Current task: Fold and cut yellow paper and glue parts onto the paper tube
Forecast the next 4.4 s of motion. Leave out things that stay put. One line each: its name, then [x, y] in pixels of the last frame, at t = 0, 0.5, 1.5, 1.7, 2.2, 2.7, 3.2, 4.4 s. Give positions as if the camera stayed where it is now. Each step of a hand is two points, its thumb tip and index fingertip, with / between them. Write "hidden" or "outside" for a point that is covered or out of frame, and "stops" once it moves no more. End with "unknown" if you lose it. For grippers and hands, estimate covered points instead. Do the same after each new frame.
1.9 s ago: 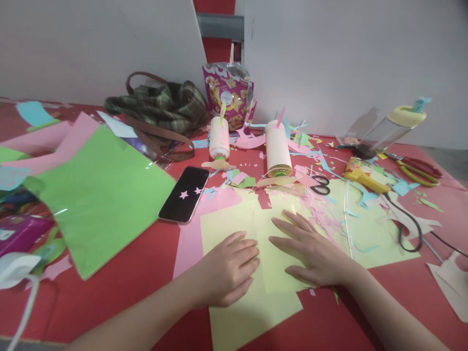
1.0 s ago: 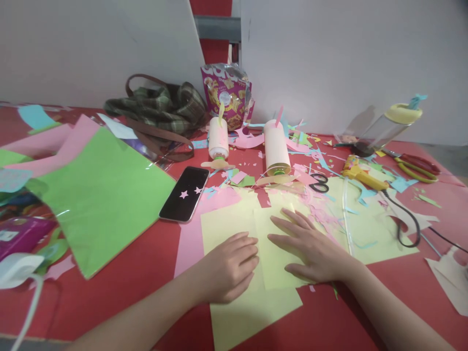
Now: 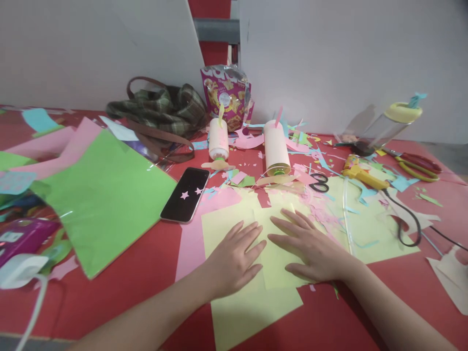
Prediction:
yellow paper sheet: [282, 247] [284, 249] [287, 248] [289, 248] [291, 249] stops
left hand: [260, 264]/[266, 246] [275, 263]/[270, 237] [291, 251]/[281, 223] [290, 250]/[284, 222] [292, 251]/[289, 221] stops

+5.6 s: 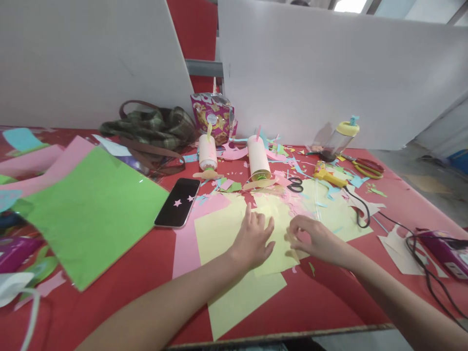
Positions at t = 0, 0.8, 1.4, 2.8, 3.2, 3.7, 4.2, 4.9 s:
yellow paper sheet: [276, 240] [269, 233] [263, 246] [251, 211] [250, 212] [251, 249] [265, 253] [259, 227]
left hand: [275, 242]/[272, 219] [261, 216]/[256, 208] [244, 221]/[245, 228] [223, 203]/[219, 213] [224, 201]/[228, 207] [252, 235]/[257, 228] [250, 237]/[247, 233] [220, 207]/[217, 210]
right hand: [294, 244]/[295, 240] [267, 211]/[267, 218] [261, 222]/[256, 227] [279, 205]/[283, 206] [278, 205]/[282, 206] [270, 215]/[270, 220] [270, 219]/[265, 212] [285, 198]/[287, 201]

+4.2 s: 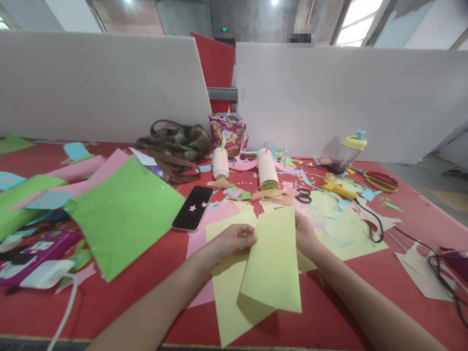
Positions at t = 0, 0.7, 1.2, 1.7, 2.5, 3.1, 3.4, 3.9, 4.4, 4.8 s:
yellow paper sheet: [273, 258] [267, 234] [270, 273] [266, 244] [279, 292] [252, 248] [251, 232] [277, 246] [247, 279] [244, 275]
left hand: [259, 241]/[256, 238] [232, 212]/[229, 214] [258, 236]/[258, 233] [241, 213]/[233, 223] [266, 246]/[259, 251] [236, 212]/[230, 220] [233, 208]/[227, 214] [234, 211]/[236, 220] [234, 211]/[234, 223] [236, 213]/[238, 221]
right hand: [278, 226]/[274, 219] [293, 207]/[295, 211] [280, 222]/[281, 227] [293, 217]/[272, 224] [267, 248]/[264, 251] [285, 233]/[285, 235] [286, 216]/[285, 219] [271, 229]/[274, 239] [263, 251]/[256, 231] [261, 250]/[259, 231]

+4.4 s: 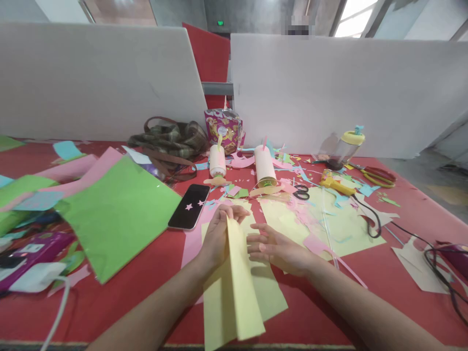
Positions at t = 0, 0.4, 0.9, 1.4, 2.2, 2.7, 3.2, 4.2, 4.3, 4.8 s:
yellow paper sheet: [243, 278] [240, 274] [252, 249] [259, 239] [264, 250] [263, 257] [260, 259] [261, 254] [261, 252] [263, 244]
left hand: [229, 209]/[230, 222] [232, 212]/[234, 219] [254, 223]/[267, 225] [255, 228]/[255, 217] [233, 224]/[238, 218] [255, 239]/[254, 223] [252, 236]/[255, 221] [251, 233]/[254, 224] [248, 232]/[255, 224] [266, 265]/[256, 221]
right hand: [260, 249]/[253, 229] [258, 248]/[256, 229] [265, 229]/[264, 232] [271, 222]/[272, 208] [287, 222]/[298, 227] [287, 215]/[289, 221] [288, 219]/[291, 228] [288, 218]/[293, 227] [287, 215]/[290, 223] [286, 214]/[289, 224]

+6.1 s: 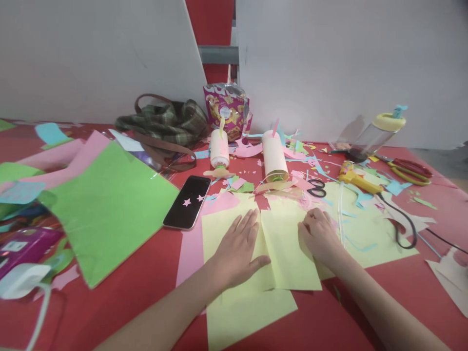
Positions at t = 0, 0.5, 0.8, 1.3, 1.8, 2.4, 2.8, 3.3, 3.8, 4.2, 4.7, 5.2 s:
yellow paper sheet: [271, 249] [271, 247] [272, 247] [273, 246] [273, 237] [290, 234] [293, 234] [297, 226] [296, 214] [312, 251] [301, 241] [296, 224]
left hand: [270, 257]/[260, 223] [272, 260]/[261, 223] [272, 261]/[260, 222] [271, 257]/[260, 223] [268, 249]/[259, 225] [276, 276]/[262, 222] [275, 276]/[262, 222] [275, 275]/[263, 222] [272, 257]/[261, 221] [259, 241]/[263, 230] [267, 246]/[274, 241] [267, 246]/[268, 231]
right hand: [301, 223]/[303, 235] [304, 222]/[306, 235] [305, 223]/[307, 236] [303, 224]/[313, 238] [300, 222]/[307, 233] [304, 226]/[313, 237] [307, 231]/[321, 239] [318, 234]/[329, 239] [317, 224]/[317, 228] [320, 222]/[315, 228] [316, 224]/[307, 225] [321, 221]/[309, 209]

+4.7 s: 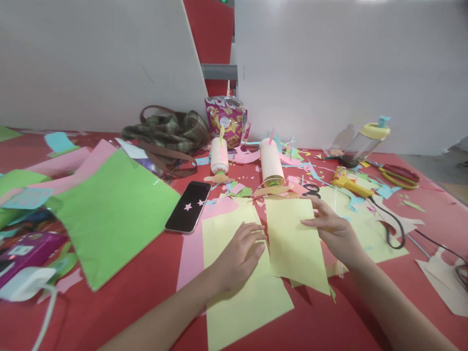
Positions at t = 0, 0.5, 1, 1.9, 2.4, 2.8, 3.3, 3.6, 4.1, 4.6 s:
yellow paper sheet: [295, 241] [291, 225] [280, 231] [278, 236] [279, 246] [275, 244] [280, 265] [268, 265] [268, 243] [271, 245]
left hand: [264, 247]/[271, 243] [264, 246]/[265, 233] [256, 235]/[253, 223] [253, 234]/[252, 232] [259, 240]/[257, 244] [253, 231]/[253, 229] [258, 236]/[261, 240] [255, 230]/[262, 238] [263, 239]/[261, 254] [263, 239]/[262, 249]
right hand: [309, 225]/[301, 226] [315, 223]/[303, 212] [309, 223]/[302, 201] [306, 221]/[309, 219] [305, 221]/[308, 224] [304, 243]/[299, 251] [284, 251]/[298, 260] [278, 259]/[271, 243] [281, 238]/[276, 230] [282, 237]/[276, 232]

